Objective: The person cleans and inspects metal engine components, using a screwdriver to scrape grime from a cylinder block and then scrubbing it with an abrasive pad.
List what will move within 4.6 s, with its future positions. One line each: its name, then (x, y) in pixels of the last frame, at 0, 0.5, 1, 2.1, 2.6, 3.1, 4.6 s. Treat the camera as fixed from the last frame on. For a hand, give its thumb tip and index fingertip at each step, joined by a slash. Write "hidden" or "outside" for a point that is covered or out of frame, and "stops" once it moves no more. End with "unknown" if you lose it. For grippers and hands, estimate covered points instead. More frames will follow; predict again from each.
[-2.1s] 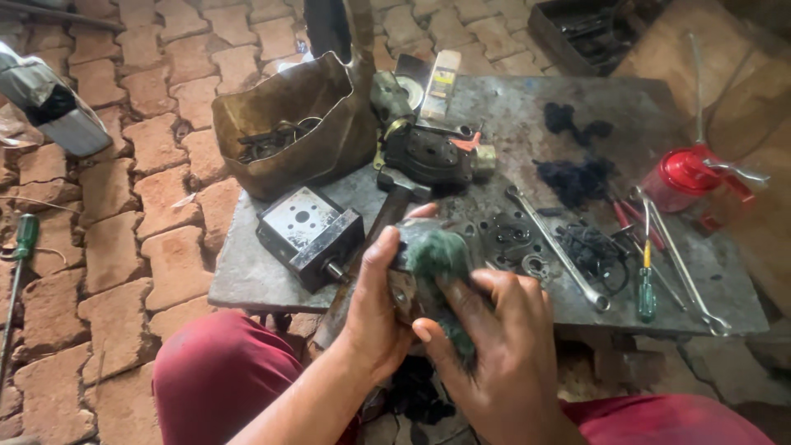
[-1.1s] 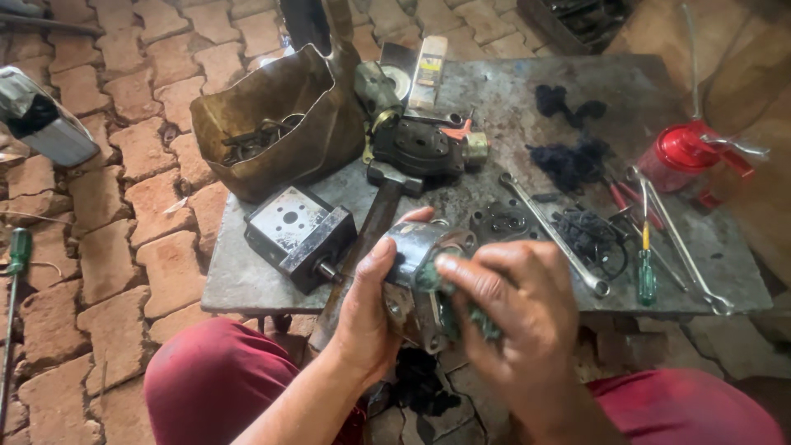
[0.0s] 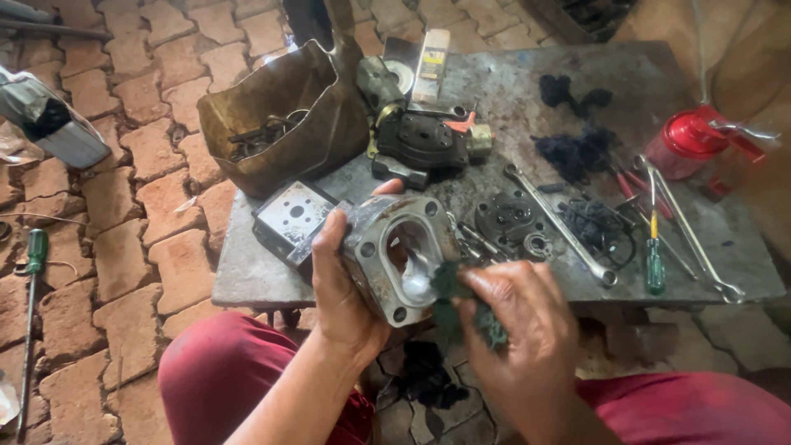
silver metal pump housing with oval bore: (398, 256) (395, 256) (407, 265) (374, 241) (368, 260) (307, 225) (445, 282)
green cleaning rag: (465, 307) (459, 316) (411, 353) (379, 339) (421, 328) (440, 313) (557, 272)
left hand: (334, 213)/(395, 187) (329, 213)/(390, 179) (361, 249)/(407, 196) (304, 201)/(362, 182) (307, 219)/(365, 199) (232, 213)/(287, 187) (475, 316)/(456, 230)
right hand: (457, 297)/(459, 281) (457, 290)/(451, 268) (433, 323)/(423, 301) (409, 359)/(383, 342) (404, 362)/(412, 341) (425, 331)/(441, 291) (551, 267)/(562, 246)

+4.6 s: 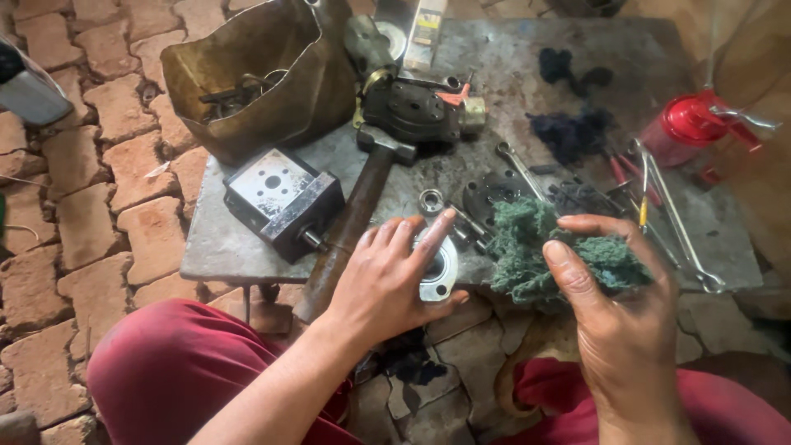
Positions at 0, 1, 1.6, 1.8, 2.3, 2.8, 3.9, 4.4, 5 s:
green cleaning rag: (556, 257) (286, 207) (217, 171) hidden hidden hidden hidden hidden hidden
thin black rubber O-ring: hidden hidden hidden hidden hidden hidden (417, 253) (419, 258) (440, 213)
left hand: (463, 298)/(449, 207) (308, 187)/(301, 167) (248, 168)/(199, 145) (244, 157)/(194, 125) (347, 165)/(336, 146) (352, 185)/(347, 171) (402, 271)/(398, 237) (403, 277)/(395, 243) (180, 195)/(166, 175)
right hand: (550, 252)/(563, 230) (454, 297)/(444, 248) (622, 225)/(630, 204) (733, 186)/(745, 164) (585, 223)/(593, 214) (609, 159)/(606, 155) (431, 242)/(435, 235) (436, 248)/(435, 237) (455, 227)/(461, 215)

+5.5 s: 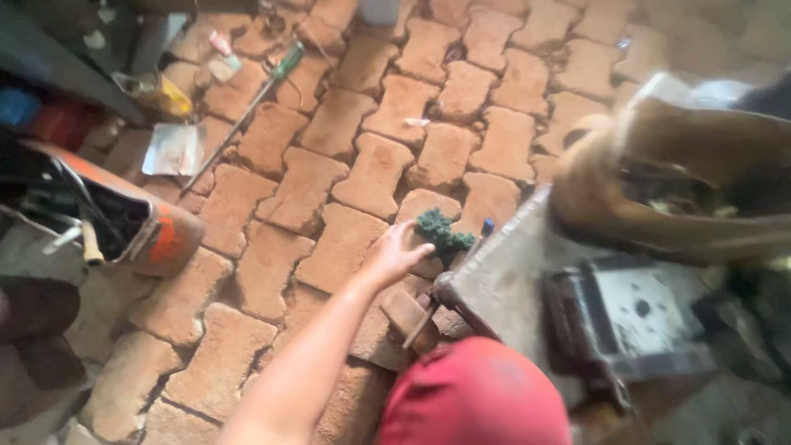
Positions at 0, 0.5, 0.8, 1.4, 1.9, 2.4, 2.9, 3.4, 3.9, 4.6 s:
green cleaning rag: (442, 232) (434, 212) (325, 130) outside outside outside outside outside (725, 444) hidden
thin black rubber O-ring: (785, 418) outside outside outside outside outside outside outside outside outside
left hand: (432, 246)/(415, 216) (428, 207)/(419, 202) (333, 139)/(318, 115) outside outside outside outside outside outside/(744, 395) outside
right hand: (733, 365)/(745, 359) (759, 370)/(774, 367) outside unknown

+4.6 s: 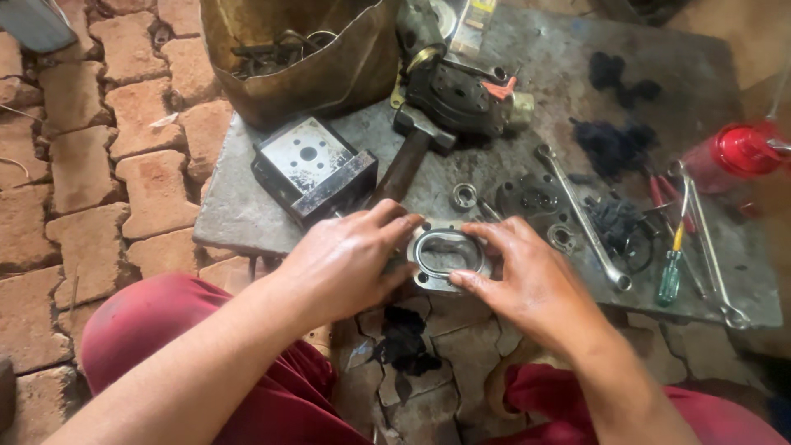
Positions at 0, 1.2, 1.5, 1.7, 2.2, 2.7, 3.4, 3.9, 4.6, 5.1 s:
green cleaning rag: hidden (400, 254) (401, 256) (403, 258) (405, 261) (404, 256) (401, 248) (499, 217) (429, 281) (479, 262)
left hand: (411, 271)/(414, 220) (422, 268)/(420, 240) (421, 268)/(423, 239) (424, 267)/(430, 235) (423, 269)/(436, 237) (422, 267)/(423, 237) (420, 251)/(414, 228) (445, 314)/(432, 164) (419, 300)/(423, 174) (425, 295)/(430, 180)
right hand: (450, 279)/(465, 225) (472, 272)/(473, 237) (470, 275)/(468, 238) (471, 277)/(468, 236) (460, 293)/(456, 228) (470, 318)/(475, 267) (477, 306)/(485, 228) (502, 227)/(503, 195) (482, 314)/(441, 280) (512, 272)/(492, 244)

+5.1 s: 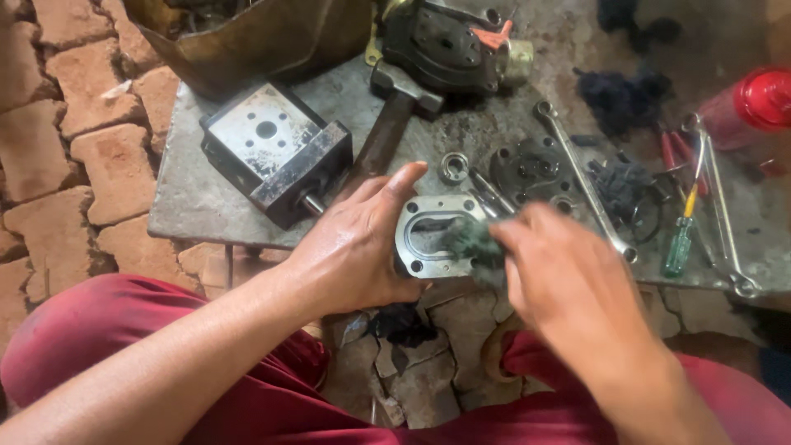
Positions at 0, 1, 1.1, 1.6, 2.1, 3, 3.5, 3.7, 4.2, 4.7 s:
green cleaning rag: (476, 247) (417, 387) (425, 403) (473, 245) (135, 84) (198, 160) (196, 159) (203, 154) stops
left hand: (417, 285)/(419, 156) (415, 272)/(411, 135) (417, 264)/(409, 129) (454, 286)/(470, 200) (144, 64)/(155, 78) (215, 183)/(193, 136) (201, 173)/(177, 146) (208, 174)/(183, 144) (219, 193)/(189, 144) (229, 179)/(180, 110)
right hand: (513, 258)/(491, 227) (416, 391)/(426, 361) (411, 396)/(431, 364) (480, 270)/(498, 235) (521, 270)/(529, 232) (689, 206)/(707, 196) (584, 220)/(603, 185) (512, 255)/(544, 204) (532, 237)/(564, 195) (597, 227)/(638, 176)

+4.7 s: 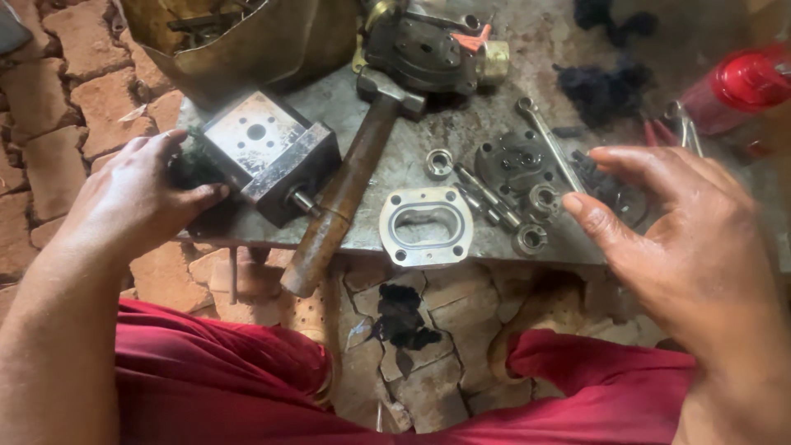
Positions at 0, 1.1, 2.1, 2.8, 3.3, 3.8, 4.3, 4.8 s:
green cleaning rag: (198, 171) (181, 186) (165, 117) (186, 118) (260, 216) (384, 364) (407, 329) (417, 327)
left hand: (225, 194)/(177, 133) (165, 187)/(158, 164) (169, 123)/(131, 105) (176, 127)/(150, 115) (228, 189)/(220, 213) (392, 278)/(385, 246) (392, 252)/(378, 219) (421, 291)/(384, 173)
right hand: (569, 211)/(604, 158) (633, 196)/(671, 143) (630, 202)/(666, 153) (606, 217)/(631, 167) (394, 352)/(401, 288) (421, 376)/(391, 337) (432, 368)/(452, 355) (472, 278)/(486, 240)

